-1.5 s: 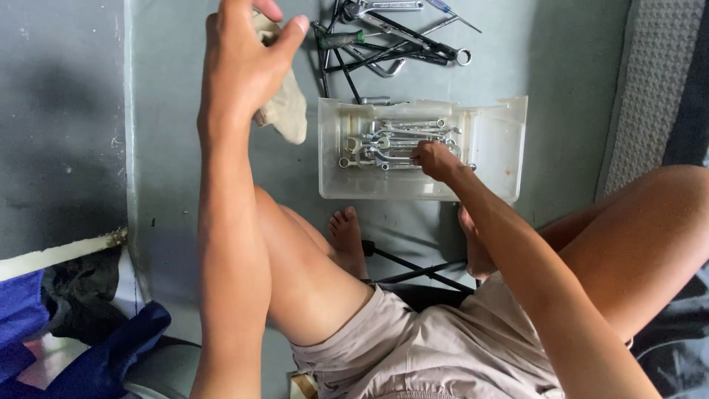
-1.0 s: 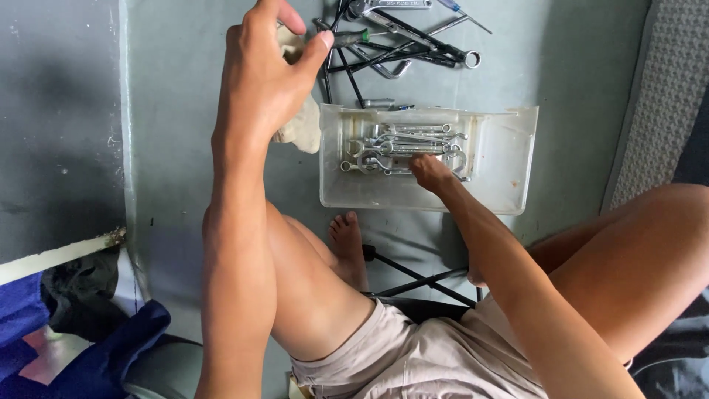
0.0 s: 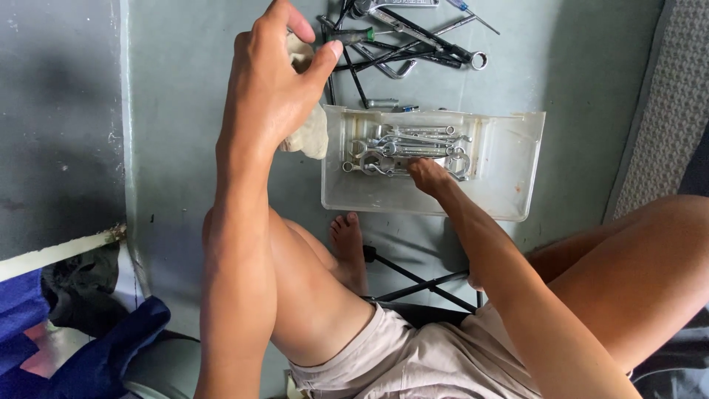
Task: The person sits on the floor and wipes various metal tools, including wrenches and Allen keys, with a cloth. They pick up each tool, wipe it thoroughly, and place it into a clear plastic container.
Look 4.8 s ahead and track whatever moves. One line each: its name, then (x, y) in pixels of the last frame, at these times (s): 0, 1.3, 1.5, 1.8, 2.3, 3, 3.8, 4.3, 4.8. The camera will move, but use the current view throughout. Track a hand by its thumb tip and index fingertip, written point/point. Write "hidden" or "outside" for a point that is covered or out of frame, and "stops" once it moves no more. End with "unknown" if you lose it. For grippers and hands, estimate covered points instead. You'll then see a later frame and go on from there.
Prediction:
beige cloth: (306, 120) (309, 120) (310, 120) (311, 122) (309, 125) (306, 126) (333, 130) (335, 166) (333, 166)
left hand: (331, 45)/(303, 47) (332, 45)/(305, 45) (333, 46)/(306, 47) (334, 49)/(306, 50) (332, 50)/(302, 53) (333, 52)/(303, 53) (394, 160)/(378, 131) (383, 189)/(374, 182) (364, 188)/(373, 188)
right hand: (412, 168)/(415, 175) (408, 167)/(415, 176) (413, 171)/(415, 175) (412, 171)/(413, 176) (408, 170)/(411, 174) (411, 173)/(412, 174) (415, 42)/(416, 36) (384, 10)/outside (387, 14)/outside

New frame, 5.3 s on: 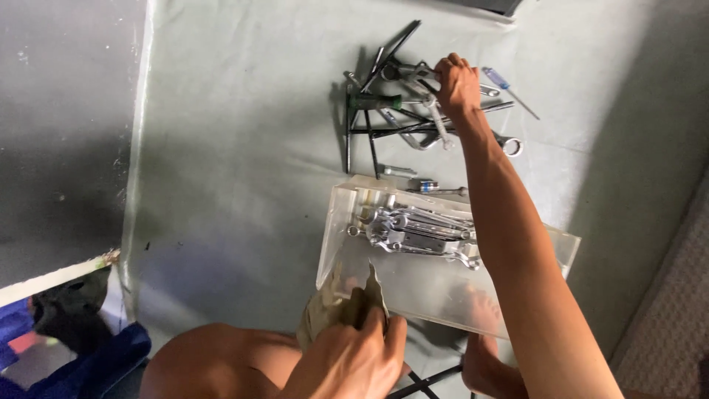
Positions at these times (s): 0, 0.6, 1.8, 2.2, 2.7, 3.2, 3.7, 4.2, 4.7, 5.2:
beige cloth: (341, 307) (361, 283) outside (445, 391) outside (503, 388) outside outside outside outside
silver adjustable wrench: (449, 81) (408, 163) (434, 321) (480, 384) (479, 383) (510, 349) (410, 392) outside outside (418, 377)
left hand: (391, 348)/(380, 346) (401, 312)/(368, 294) (416, 371)/(399, 379) outside outside/(433, 395) outside/(441, 398) outside outside outside outside/(440, 389)
right hand: (440, 75)/(435, 74) (409, 158)/(414, 157) outside outside outside/(512, 363) (537, 371)/(496, 372) outside outside outside outside

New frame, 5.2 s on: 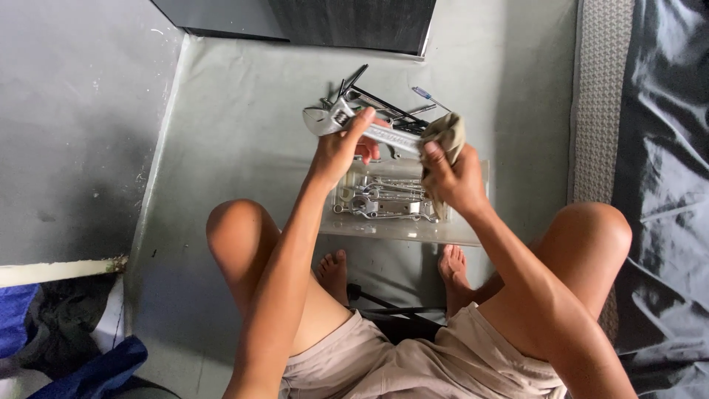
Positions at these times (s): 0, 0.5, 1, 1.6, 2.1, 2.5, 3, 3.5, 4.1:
beige cloth: (443, 144) (483, 129) (489, 126) (421, 159) (441, 135) (444, 133) (450, 147) (441, 158) (421, 175)
silver adjustable wrench: (377, 132) (413, 146) (428, 153) (420, 148) (430, 144) (419, 156) (400, 169) (392, 147) (407, 145)
left hand: (370, 109)/(386, 121) (409, 171)/(426, 152) (399, 155)/(412, 192) (373, 133)/(412, 184) (383, 130)/(432, 184) (374, 137)/(422, 195) (360, 133)/(393, 204) (379, 165)/(377, 188) (400, 178)/(399, 189)
right hand: (424, 146)/(424, 160) (488, 113)/(470, 128) (498, 96)/(480, 116) (414, 145)/(413, 163) (449, 120)/(437, 128) (461, 105)/(447, 113) (447, 120)/(438, 123) (458, 111)/(446, 126) (403, 156)/(400, 179)

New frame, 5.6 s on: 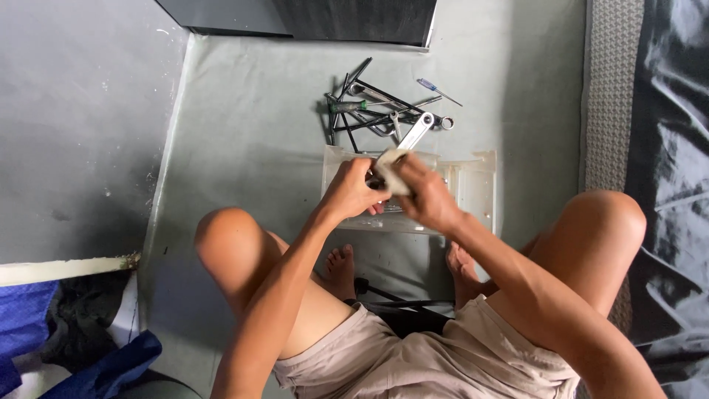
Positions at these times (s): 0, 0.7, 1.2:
beige cloth: (391, 172) (456, 107) (415, 153)
silver adjustable wrench: (401, 150) (397, 152) (390, 160)
left hand: (395, 191)/(385, 189) (386, 187)/(379, 186) (379, 193)/(376, 193)
right hand: (393, 196)/(381, 168) (456, 112)/(457, 97) (429, 174)/(415, 165)

